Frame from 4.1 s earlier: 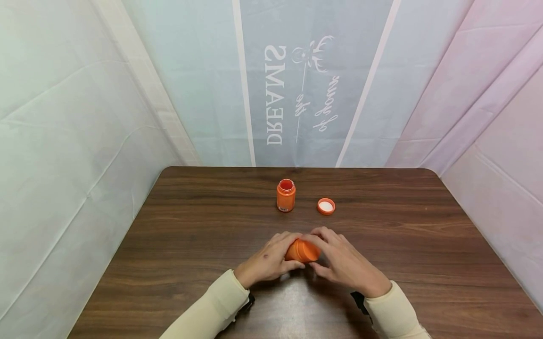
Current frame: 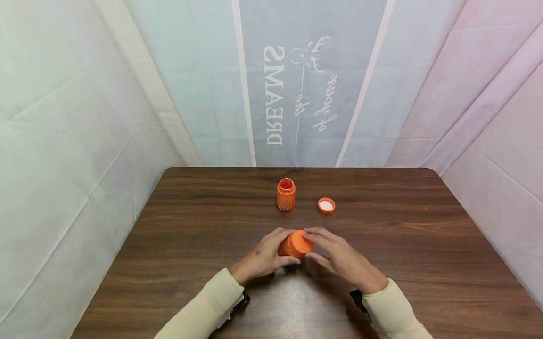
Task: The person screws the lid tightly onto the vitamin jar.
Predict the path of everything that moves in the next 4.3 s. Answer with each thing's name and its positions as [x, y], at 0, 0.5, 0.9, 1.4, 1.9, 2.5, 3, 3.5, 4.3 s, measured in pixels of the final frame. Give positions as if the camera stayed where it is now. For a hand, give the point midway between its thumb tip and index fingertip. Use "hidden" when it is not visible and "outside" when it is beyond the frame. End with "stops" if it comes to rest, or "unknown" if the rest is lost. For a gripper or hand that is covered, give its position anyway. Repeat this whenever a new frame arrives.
orange vitamin jar: [289, 248] [290, 256] [288, 258] [286, 258] [281, 249] [272, 240] [264, 234] [257, 230] [246, 227]
orange jar lid: [301, 242] [297, 247] [292, 247] [286, 245] [282, 234] [272, 225] [263, 221] [255, 216] [244, 214]
left hand: [305, 250] [298, 254] [295, 255] [291, 255] [286, 245] [274, 236] [266, 232] [258, 227] [245, 224]
right hand: [309, 249] [307, 256] [303, 257] [299, 253] [293, 241] [283, 232] [275, 229] [268, 226] [257, 228]

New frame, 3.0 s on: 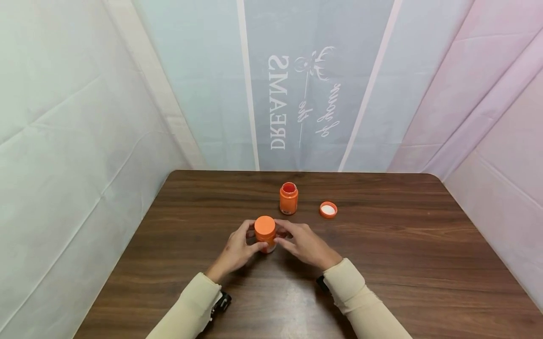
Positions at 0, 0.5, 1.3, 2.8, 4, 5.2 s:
orange vitamin jar: [266, 238] [259, 235] [248, 230] [242, 217] stops
orange jar lid: [265, 225] [257, 221] [246, 217] [240, 204] stops
left hand: [267, 236] [260, 231] [247, 228] [239, 215] [267, 237] [286, 214]
right hand: [277, 233] [270, 230] [259, 232] [252, 225] [279, 239] [324, 230]

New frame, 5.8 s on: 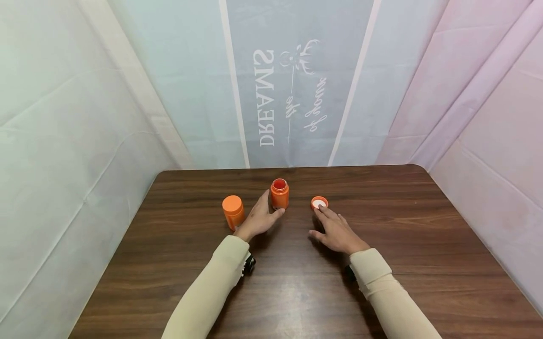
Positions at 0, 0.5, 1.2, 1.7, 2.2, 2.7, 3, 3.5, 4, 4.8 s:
orange vitamin jar: [280, 195] [280, 194] [280, 195] [279, 196] [280, 201] [280, 204] [280, 208] [279, 213] [280, 219] [280, 225]
orange jar lid with white liner: [319, 203] [319, 203] [318, 210] [318, 214] [318, 214] [316, 216] [317, 220] [320, 224] stops
left hand: [280, 200] [280, 192] [283, 191] [282, 193] [283, 196] [283, 200] [283, 203] [283, 210] [283, 217] [283, 224]

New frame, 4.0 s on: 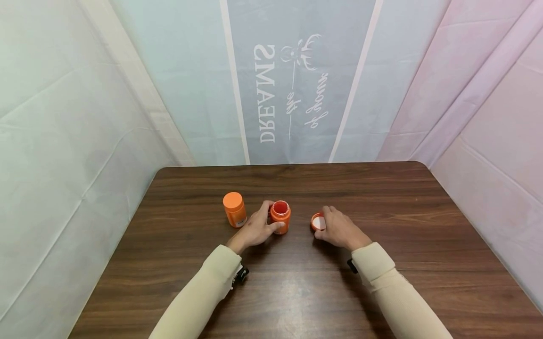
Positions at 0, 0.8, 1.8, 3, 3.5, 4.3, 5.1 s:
orange vitamin jar: [281, 217] [280, 223] [283, 221] [286, 223] stops
orange jar lid with white liner: [319, 222] [317, 222] [314, 218] [310, 216] [306, 217] [301, 218] [300, 221]
left hand: [284, 215] [284, 221] [288, 221] [294, 225] [295, 225] stops
right hand: [324, 224] [321, 224] [315, 219] [311, 219] [305, 218] [298, 220] [299, 223]

